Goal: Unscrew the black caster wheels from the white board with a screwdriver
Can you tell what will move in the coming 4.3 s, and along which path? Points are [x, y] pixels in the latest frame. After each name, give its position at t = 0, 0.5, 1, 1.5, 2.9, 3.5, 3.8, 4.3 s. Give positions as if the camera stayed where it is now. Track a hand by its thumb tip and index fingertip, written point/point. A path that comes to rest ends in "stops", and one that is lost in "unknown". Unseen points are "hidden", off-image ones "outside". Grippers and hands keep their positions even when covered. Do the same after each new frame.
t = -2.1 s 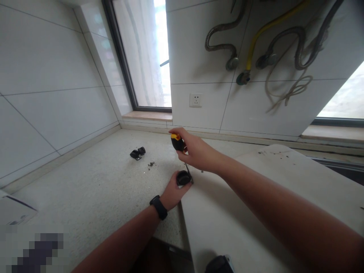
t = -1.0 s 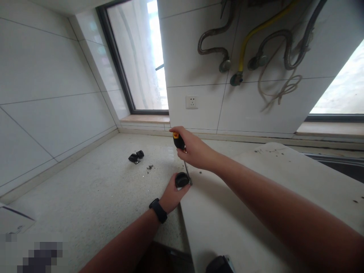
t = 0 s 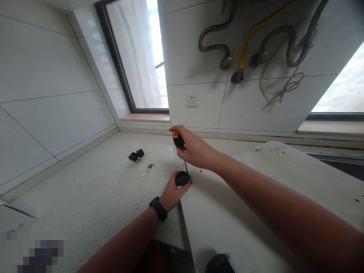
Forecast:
right hand: [180, 150]/[169, 132] [181, 149]/[170, 131] [181, 149]/[171, 131] [183, 146]/[177, 128] [170, 154]/[175, 139] [173, 154]/[172, 137] [181, 153]/[172, 131] [179, 154]/[169, 130]

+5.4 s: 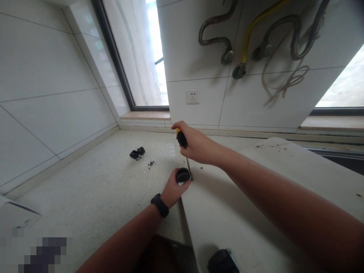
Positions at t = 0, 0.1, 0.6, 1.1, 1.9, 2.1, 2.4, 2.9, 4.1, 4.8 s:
right hand: [184, 149]/[171, 130] [184, 148]/[172, 130] [177, 151]/[173, 132] [181, 151]/[173, 131] [177, 148]/[174, 129] [182, 148]/[177, 131] [172, 149]/[176, 138] [174, 143]/[179, 135] [178, 140]/[186, 130] [177, 152]/[179, 135]

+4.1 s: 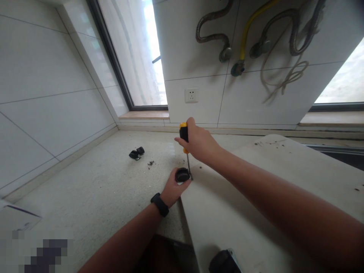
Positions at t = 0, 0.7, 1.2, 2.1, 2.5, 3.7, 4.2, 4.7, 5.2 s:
yellow and black screwdriver: [185, 140] [182, 144] [182, 143] [182, 144] [181, 144] [191, 165] [190, 164] [190, 165] [192, 154]
right hand: [177, 139]/[185, 129] [176, 152]/[177, 135] [177, 150]/[174, 132] [176, 150]/[169, 132] [181, 149]/[167, 129] [193, 175]/[190, 171] [193, 176]/[189, 172] [193, 174]/[189, 171] [192, 161]/[192, 161]

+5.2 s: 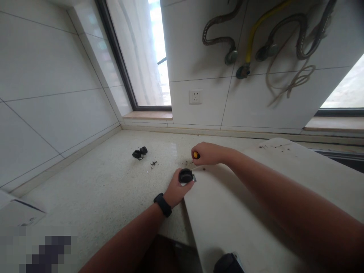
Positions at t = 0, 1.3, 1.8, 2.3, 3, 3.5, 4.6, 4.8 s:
yellow and black screwdriver: [197, 155] [158, 158] [184, 154] [289, 214] [293, 211] [297, 211] [295, 211] [299, 213]
black caster wheel: [186, 176] [184, 175] [185, 175] [184, 174] [156, 160] [122, 163] [131, 162] [128, 166]
left hand: [194, 181]/[189, 175] [192, 182]/[185, 169] [191, 179]/[185, 174] [192, 179]/[186, 173] [167, 161]/[161, 158] [131, 165]/[122, 162] [140, 159]/[129, 152] [162, 167]/[161, 161]
right hand: [197, 162]/[196, 162] [157, 164]/[157, 160] [182, 162]/[182, 158] [276, 226]/[257, 189] [287, 228]/[262, 189] [284, 223]/[265, 187] [285, 231]/[265, 187] [287, 233]/[266, 188]

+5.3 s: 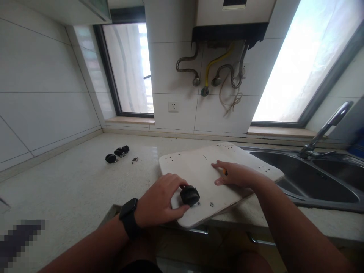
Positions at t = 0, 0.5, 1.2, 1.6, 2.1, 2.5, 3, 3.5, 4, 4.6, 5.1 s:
yellow and black screwdriver: [226, 172] [263, 169] [214, 174] [209, 174] [199, 172] [196, 173] [191, 173] [193, 170] stops
left hand: [188, 205]/[189, 189] [182, 195]/[185, 185] [180, 196]/[182, 188] [179, 193]/[180, 187] [179, 204]/[177, 193] [188, 228]/[181, 215] [187, 233]/[181, 216] stops
right hand: [216, 182]/[213, 163] [248, 151]/[248, 143] [213, 157]/[221, 153] [205, 155]/[213, 152] [188, 166]/[191, 144] [183, 168]/[195, 151] [184, 169]/[185, 146] [180, 168]/[194, 155] [186, 163]/[188, 142] [185, 168]/[185, 136] [180, 163]/[187, 144]

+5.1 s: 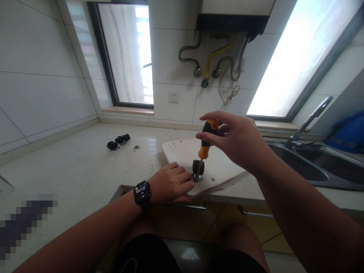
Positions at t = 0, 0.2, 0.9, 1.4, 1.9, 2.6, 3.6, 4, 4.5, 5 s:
left hand: [196, 200]/[189, 185] [195, 202]/[189, 186] [183, 195]/[178, 178] [181, 190]/[180, 176] stops
right hand: [195, 136]/[199, 122] [200, 137]/[198, 118] [192, 134]/[200, 123] [190, 137]/[200, 128] [196, 136]/[199, 126] [203, 141]/[202, 135] [191, 133]/[217, 135] [203, 142]/[206, 135] [196, 138]/[214, 140] [195, 136]/[215, 134]

